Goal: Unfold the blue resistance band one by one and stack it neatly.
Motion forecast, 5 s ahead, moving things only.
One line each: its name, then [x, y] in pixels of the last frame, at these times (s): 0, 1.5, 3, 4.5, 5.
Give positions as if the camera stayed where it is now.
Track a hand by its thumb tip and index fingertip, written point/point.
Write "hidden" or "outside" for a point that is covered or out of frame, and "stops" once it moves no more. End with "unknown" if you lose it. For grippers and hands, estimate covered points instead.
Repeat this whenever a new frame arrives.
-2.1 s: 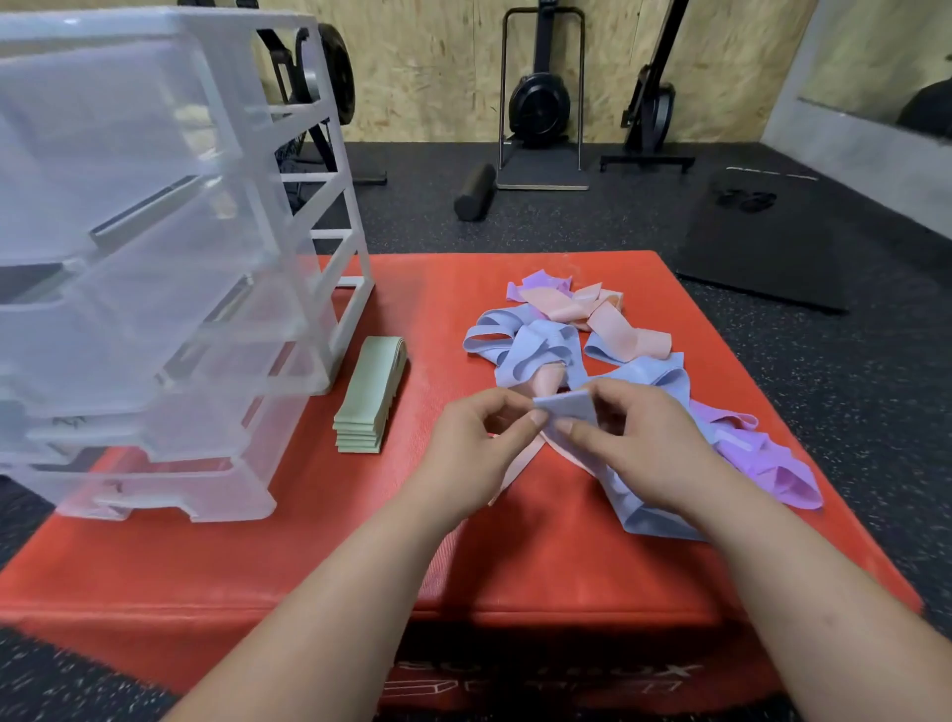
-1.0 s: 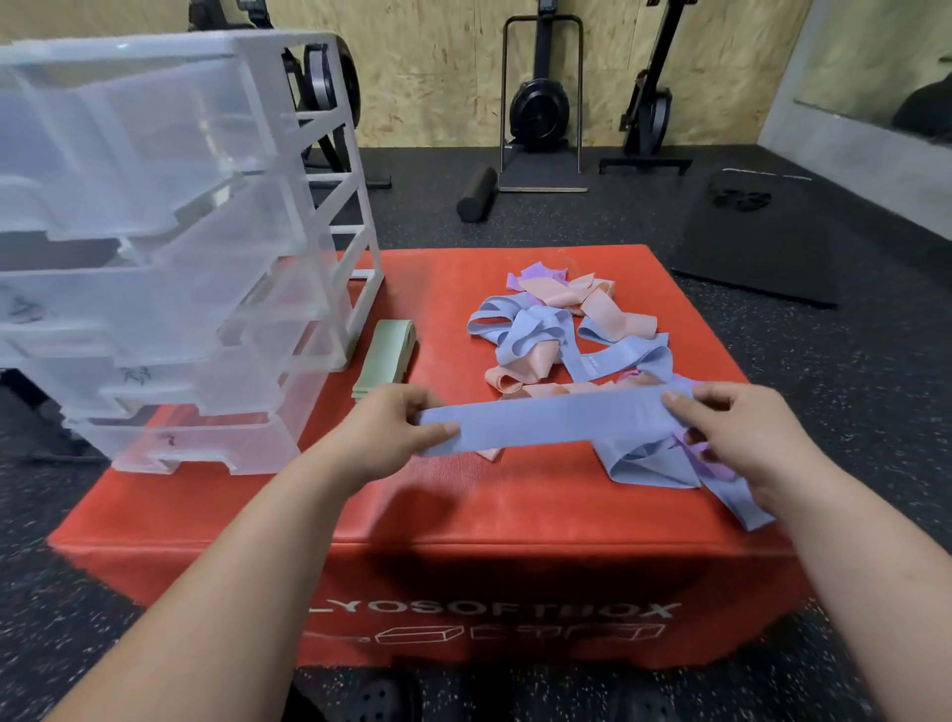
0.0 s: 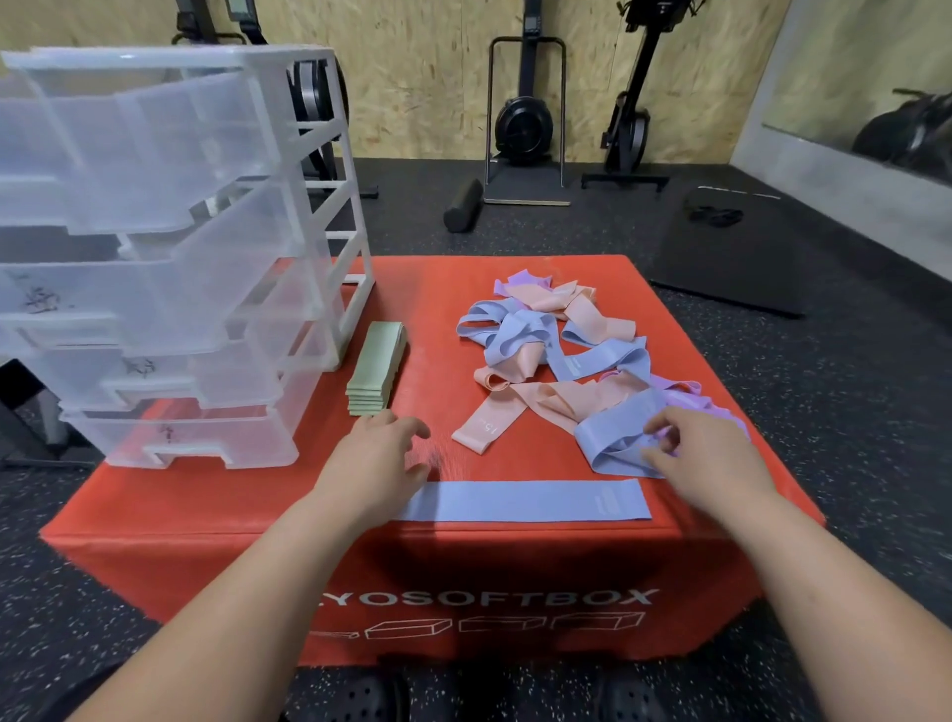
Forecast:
blue resistance band: [617, 435] [534, 391] [533, 382] [523, 484] [523, 499]
left hand: [425, 462]/[430, 428] [482, 390]/[482, 355] [438, 389]/[437, 371] [413, 460]/[411, 444] [407, 480]/[411, 461]
right hand: [648, 452]/[647, 435] [576, 415]/[566, 388] [624, 394]/[605, 367] [642, 469]/[642, 454] [640, 501]/[638, 479]

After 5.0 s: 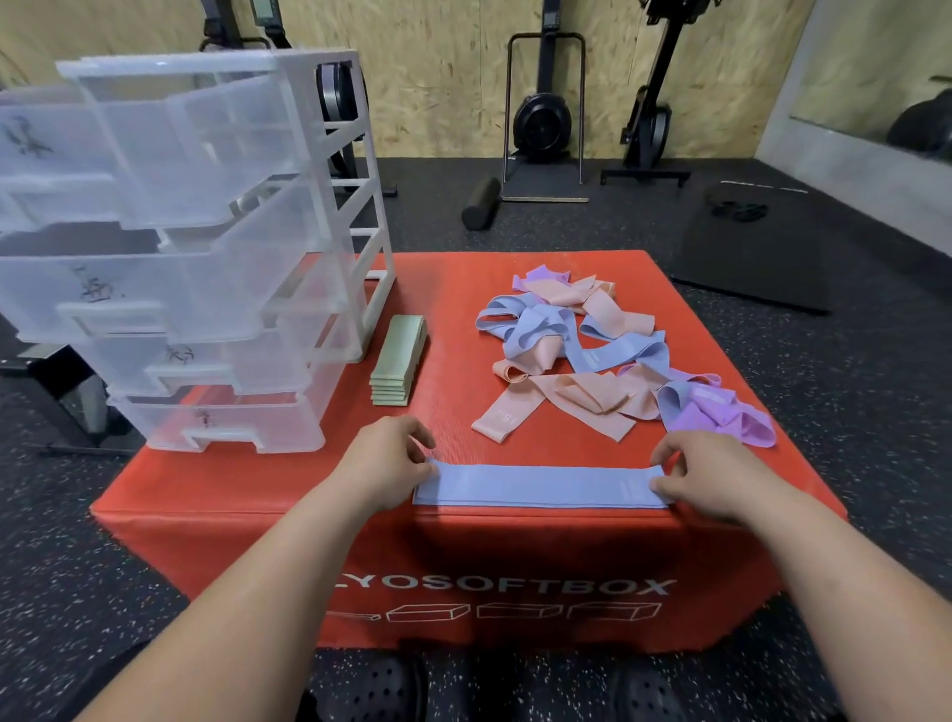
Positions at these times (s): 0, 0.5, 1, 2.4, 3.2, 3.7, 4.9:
blue resistance band: [613, 353] [613, 353] [613, 353] [577, 355] [534, 375] [539, 350] [539, 480]
left hand: [428, 466]/[432, 448] [437, 507]/[452, 455] [449, 499]/[455, 449] [529, 370]/[526, 341] [507, 353]/[504, 357] [441, 332]/[443, 340] [428, 457]/[427, 446]
right hand: [657, 491]/[656, 470] [660, 516]/[631, 466] [649, 512]/[628, 462] [583, 340]/[571, 331] [545, 381]/[542, 375] [622, 365]/[622, 355] [645, 473]/[643, 453]

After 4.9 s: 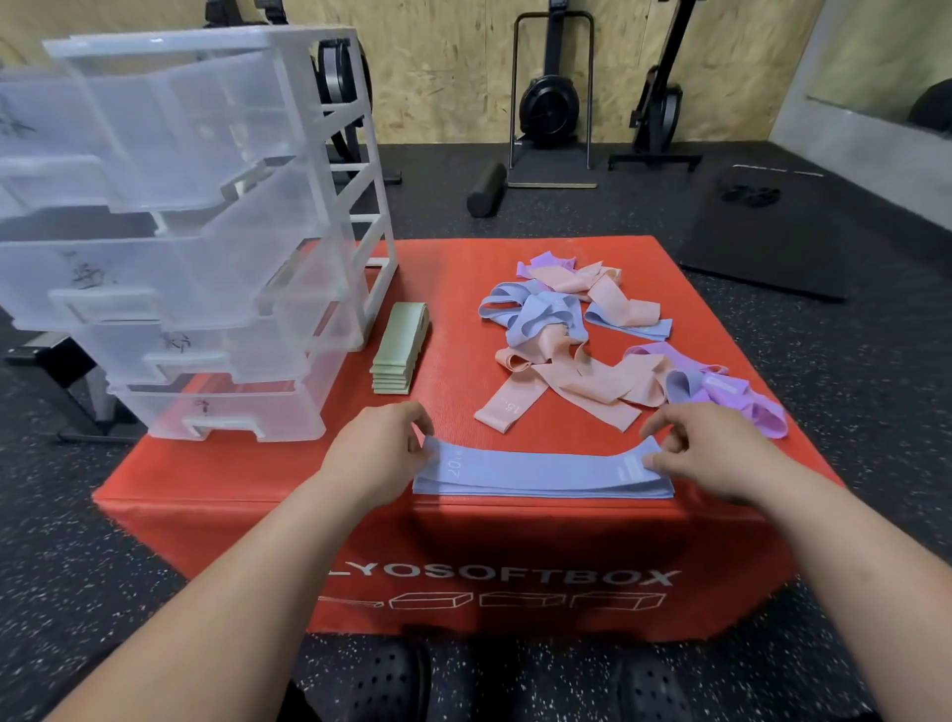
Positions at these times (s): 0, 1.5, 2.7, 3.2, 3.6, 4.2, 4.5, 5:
blue resistance band: [684, 387] [714, 428] [651, 356] [584, 345] [567, 345] [557, 370] [555, 369] [566, 338]
left hand: [428, 447]/[428, 435] [491, 429]/[480, 404] [581, 379]/[576, 356] [524, 341]/[533, 325] [527, 365]/[511, 343] [522, 382]/[518, 374] [508, 389]/[508, 392] [533, 335]/[535, 337]
right hand: [650, 463]/[648, 443] [682, 396]/[682, 369] [614, 367]/[619, 358] [628, 358]/[610, 340] [611, 366]/[608, 354] [560, 410]/[556, 395] [559, 405]/[562, 403] [551, 342]/[551, 332]

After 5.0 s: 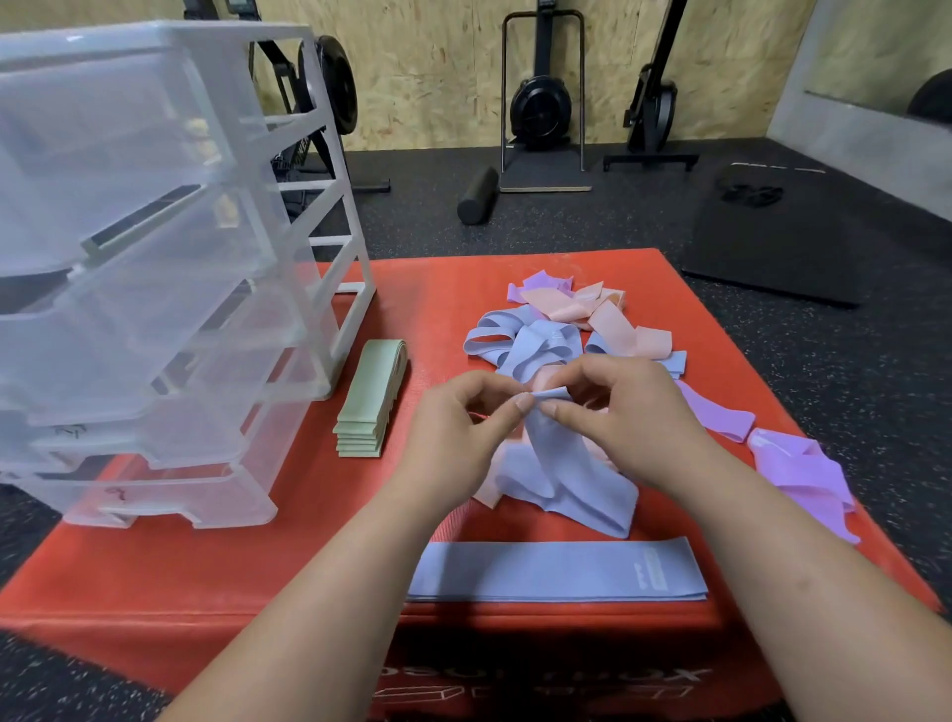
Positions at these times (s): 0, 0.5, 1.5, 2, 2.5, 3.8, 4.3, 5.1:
blue resistance band: [565, 462] [578, 372] [587, 454] [569, 499] [541, 560] [539, 576] stops
left hand: [523, 398]/[526, 399] [515, 446]/[513, 442] [466, 444]/[458, 462] [422, 481]/[411, 500] [403, 530]/[397, 521] [419, 607]/[434, 525] [469, 514]/[463, 464] [479, 444]/[482, 415]
right hand: [546, 406]/[546, 394] [658, 301]/[659, 296] [712, 428]/[708, 419] [704, 491]/[709, 490] [674, 533]/[684, 519] [680, 620]/[646, 538] [599, 486]/[593, 437] [522, 398]/[521, 369]

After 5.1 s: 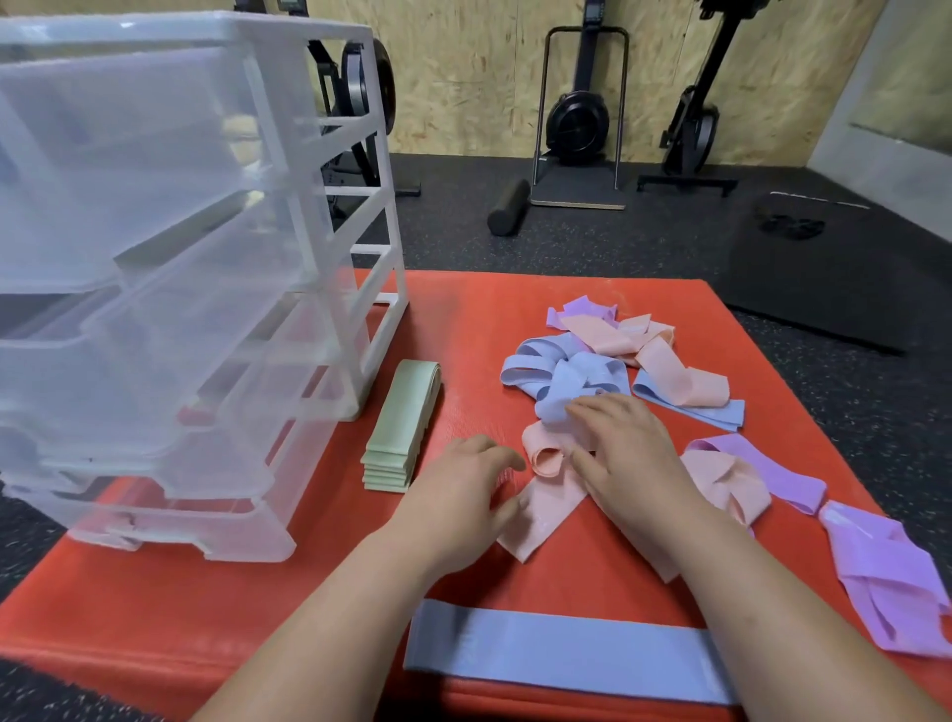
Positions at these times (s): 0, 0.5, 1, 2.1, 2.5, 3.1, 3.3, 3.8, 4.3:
blue resistance band: [577, 387] [594, 467] [597, 480] [614, 503] [599, 491] [570, 475] [543, 425] [597, 473] [590, 506]
left hand: [520, 492]/[525, 459] [522, 492]/[527, 462] [532, 475]/[526, 450] [589, 448]/[603, 420] [581, 443]/[574, 429] [548, 399]/[538, 396] [463, 355]/[456, 360] [473, 425]/[483, 407] [479, 460]/[477, 468]
right hand: [570, 444]/[569, 410] [687, 502]/[710, 487] [644, 455]/[620, 431] [630, 434]/[610, 430] [605, 436]/[609, 410] [582, 518]/[582, 489] [629, 490]/[621, 463] [694, 470]/[687, 482] [695, 538]/[701, 505]

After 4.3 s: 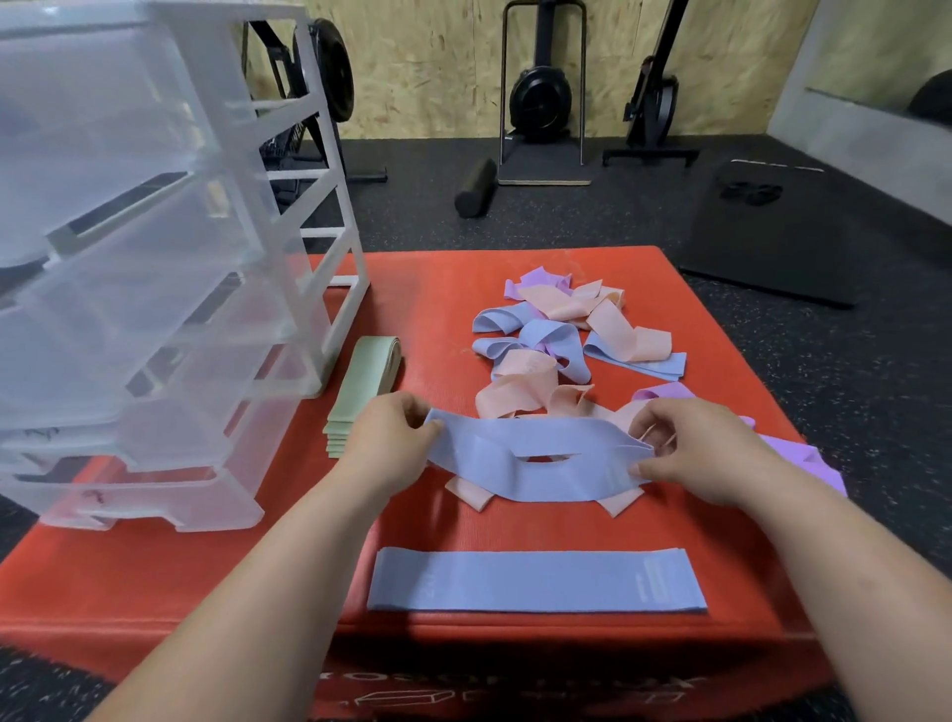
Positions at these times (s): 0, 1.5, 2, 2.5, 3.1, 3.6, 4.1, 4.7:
blue resistance band: [538, 454] [535, 555] [537, 562] [537, 567] [533, 570] [544, 579] stops
blue resistance band: [541, 344] [541, 344] [541, 344] [541, 344] [541, 344] [541, 344] [541, 344] [617, 348]
left hand: [434, 421]/[432, 428] [394, 525]/[388, 522] [390, 544]/[389, 529] [409, 620]/[430, 532] [417, 620]/[425, 528] [476, 502]/[467, 441] [492, 448]/[489, 413] [485, 417]/[489, 396]
right hand: [631, 474]/[636, 445] [678, 539]/[679, 513] [678, 568]/[676, 542] [675, 623]/[642, 552] [668, 624]/[639, 549] [574, 442]/[573, 410] [556, 373]/[559, 377] [658, 316]/[669, 287]

